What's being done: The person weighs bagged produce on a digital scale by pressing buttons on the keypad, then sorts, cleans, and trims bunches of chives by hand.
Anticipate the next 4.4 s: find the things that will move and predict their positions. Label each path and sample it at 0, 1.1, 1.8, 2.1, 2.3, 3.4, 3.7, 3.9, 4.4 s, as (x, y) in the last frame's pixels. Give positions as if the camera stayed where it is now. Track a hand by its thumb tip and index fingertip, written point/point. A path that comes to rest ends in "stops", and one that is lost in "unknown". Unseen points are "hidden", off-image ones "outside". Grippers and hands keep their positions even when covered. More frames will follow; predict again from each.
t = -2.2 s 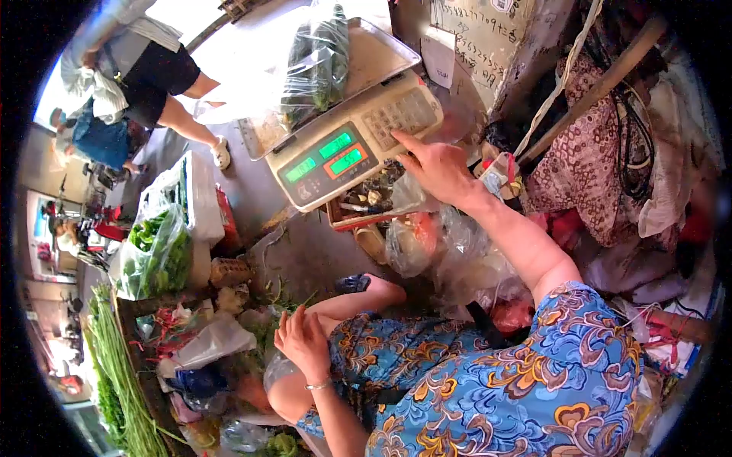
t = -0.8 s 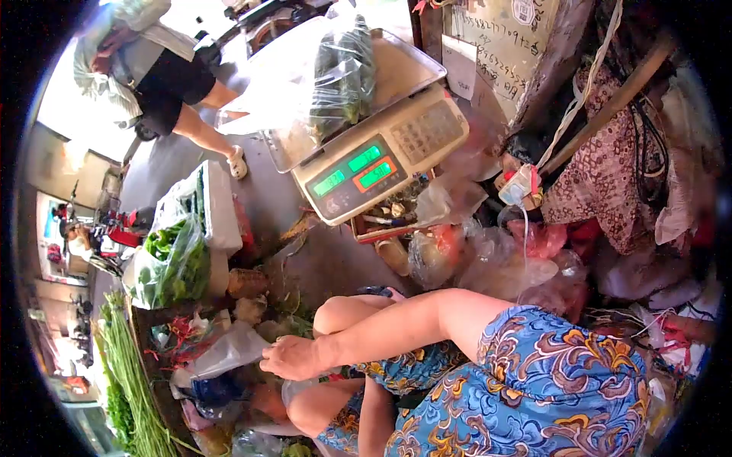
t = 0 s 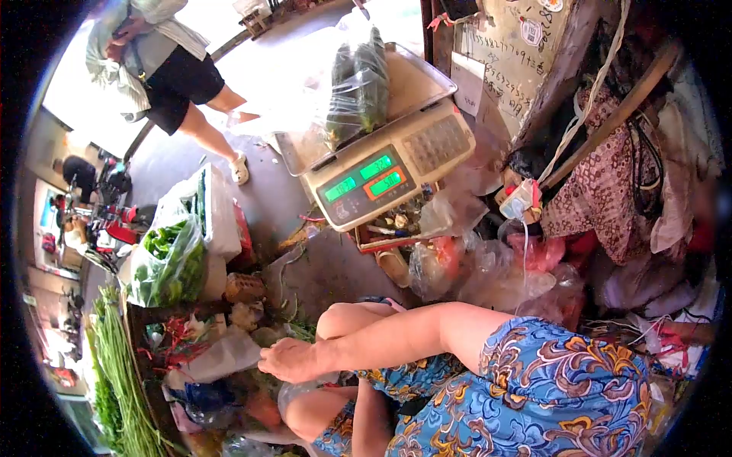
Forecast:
large clear plastic bag of chives: (293, 395) (293, 395) (303, 409) (300, 400) (290, 397) (287, 406) (287, 405) (289, 404) (299, 395)
left hand: (388, 340)/(384, 331) (377, 387)/(367, 382) (325, 431)/(315, 417) (289, 435)/(283, 432) (287, 444)/(285, 441) (283, 450)/(279, 446) (286, 452)/(281, 447) (290, 454)/(286, 449) (287, 419)/(272, 408)
right hand: (280, 364)/(284, 362) (272, 394)/(264, 386) (326, 410)/(327, 408) (301, 396)/(291, 399) (272, 387)/(267, 384) (296, 401)/(284, 401) (293, 401)/(281, 400) (292, 399)/(279, 398) (298, 396)/(290, 397)

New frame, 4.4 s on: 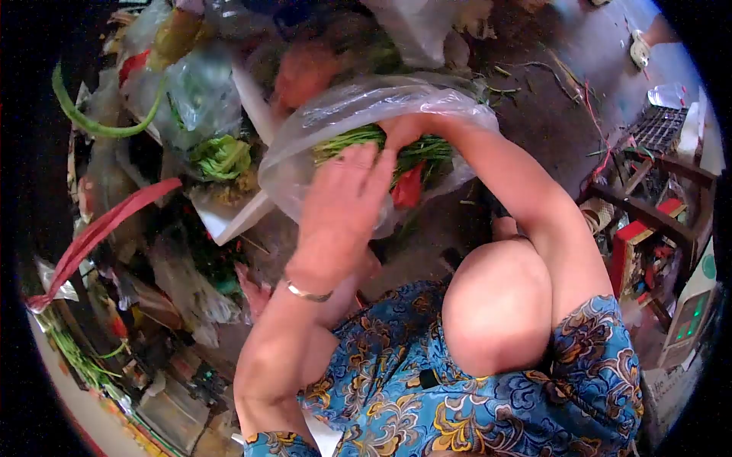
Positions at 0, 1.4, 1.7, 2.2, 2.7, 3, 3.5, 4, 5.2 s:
bunch of green chives: (400, 146) (381, 101) (361, 85) (396, 86) (354, 83) (343, 63) (373, 57) (365, 55) (571, 77)
large clear plastic bag of chives: (383, 149) (419, 177) (439, 167) (439, 167) (422, 162) (410, 152) (430, 148) (424, 160) (479, 158)
left hand: (363, 195)/(379, 156) (328, 211)/(326, 176) (342, 197)/(335, 158) (385, 183)/(373, 149) (342, 176)/(334, 152) (330, 186)/(326, 153) (360, 187)/(346, 147) (359, 200)/(347, 155) (513, 154)/(501, 91)
right hand: (386, 153)/(368, 132) (471, 93)/(450, 93) (463, 140)/(449, 131) (441, 150)/(452, 100) (487, 108)/(487, 116) (435, 194)/(435, 180) (438, 178)/(438, 163) (437, 135)/(436, 126) (573, 102)/(552, 59)

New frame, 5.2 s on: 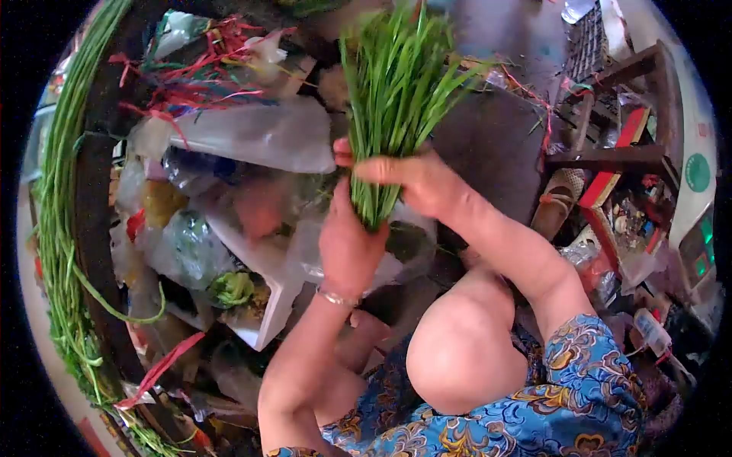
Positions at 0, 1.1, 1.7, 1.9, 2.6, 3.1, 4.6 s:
bunch of green chives: (389, 126) (440, 146) (437, 129) (462, 104) (430, 129) (455, 200) (396, 122)
large clear plastic bag of chives: (372, 249) (372, 249) (372, 249) (350, 254) (325, 267) (352, 270) (352, 270)
left hand: (386, 223)/(345, 183) (474, 165)/(450, 124) (414, 232)/(414, 196) (385, 237)/(400, 211) (265, 295)/(264, 273) (318, 349)/(303, 325) (374, 58)/(378, 56)
right hand: (364, 176)/(351, 134) (432, 176)/(432, 133) (430, 121)/(418, 107) (435, 98)/(421, 97) (428, 124)/(424, 103) (397, 231)/(383, 181) (590, 161)/(590, 147)

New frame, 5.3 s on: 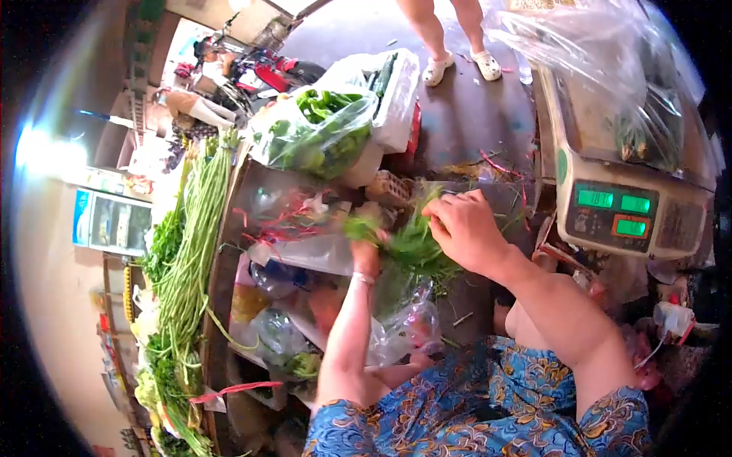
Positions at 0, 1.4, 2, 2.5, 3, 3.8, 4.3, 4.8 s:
bunch of green chives: (406, 242) (326, 312) (298, 307) (243, 297) (283, 285) (298, 298) (274, 302) (253, 302)
handful of chive trimmings: hidden hidden hidden (422, 220) (363, 262) (369, 255) (390, 243) (377, 263)
left hand: (360, 220)/(367, 228) (236, 276)/(258, 299) (185, 285)/(205, 299) (158, 295)/(176, 304) (217, 269)/(224, 265) (217, 270)/(231, 280) (171, 284)/(192, 289) (168, 285)/(191, 282)
right hand: (435, 221)/(433, 215) (394, 328)/(372, 300) (394, 290)/(390, 291) (431, 242)/(428, 241) (356, 298)/(348, 277) (366, 289)/(356, 271) (401, 261)/(398, 250) (369, 286)/(360, 276)

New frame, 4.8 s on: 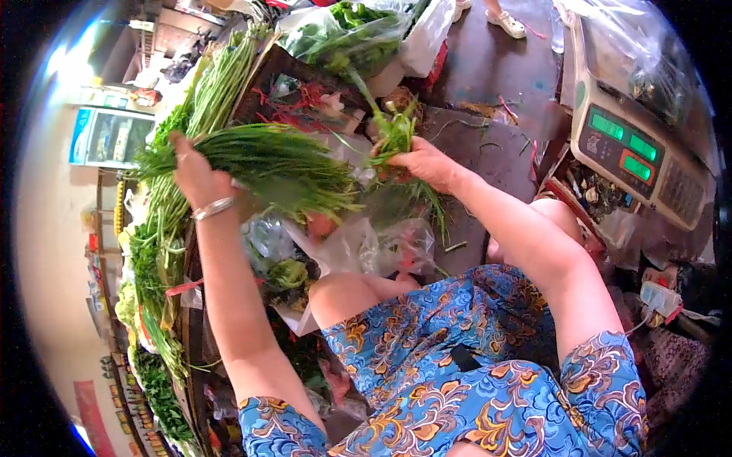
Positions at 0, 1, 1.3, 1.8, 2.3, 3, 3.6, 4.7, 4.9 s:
bunch of green chives: (261, 160) (269, 168) (240, 188) (258, 182) (298, 187) (304, 192) (246, 204) (296, 190) (294, 197)
handful of chive trimmings: (396, 139) (404, 163) (452, 102) (390, 131) hidden hidden hidden hidden hidden
left hand: (175, 132)/(199, 134) (187, 132)/(202, 142) (164, 168)/(181, 173) (193, 161)/(202, 162) (212, 139)/(233, 167) (217, 146)/(229, 173) (172, 172)/(189, 193) (208, 153)/(222, 175) (204, 153)/(219, 174)
right hand: (384, 160)/(376, 151) (409, 173)/(408, 175) (453, 109)/(452, 114) (390, 140)/(394, 116) (347, 152)/(343, 136) (376, 177)/(378, 182) (391, 112)/(388, 123) (373, 173)/(350, 163) (373, 187)/(357, 178)

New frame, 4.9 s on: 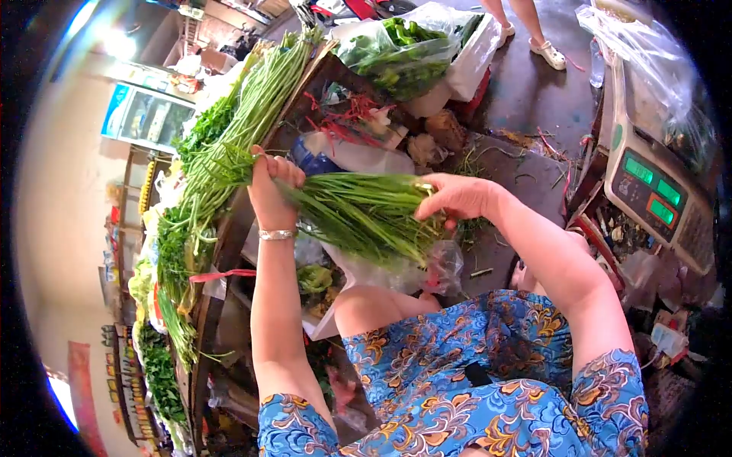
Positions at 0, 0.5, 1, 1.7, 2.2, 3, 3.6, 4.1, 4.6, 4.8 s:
bunch of green chives: (343, 206) (342, 195) (303, 199) (306, 193) (273, 184) (312, 188) (289, 213) (312, 232) (363, 223) (378, 231)
left hand: (257, 149)/(270, 172) (239, 153)/(255, 170) (224, 153)/(243, 173) (219, 149)/(239, 166) (183, 150)/(203, 161) (211, 139)/(233, 150) (202, 183)/(221, 199) (248, 209)/(252, 199) (317, 203)/(312, 185) (336, 208)/(331, 195)
right hand: (420, 206)/(404, 196) (425, 158)/(424, 164) (436, 141)/(435, 147) (439, 155)/(437, 160) (464, 128)/(461, 126) (408, 185)/(408, 196) (443, 157)/(450, 175) (448, 172)/(436, 156) (441, 201)/(440, 190) (467, 211)/(466, 206)

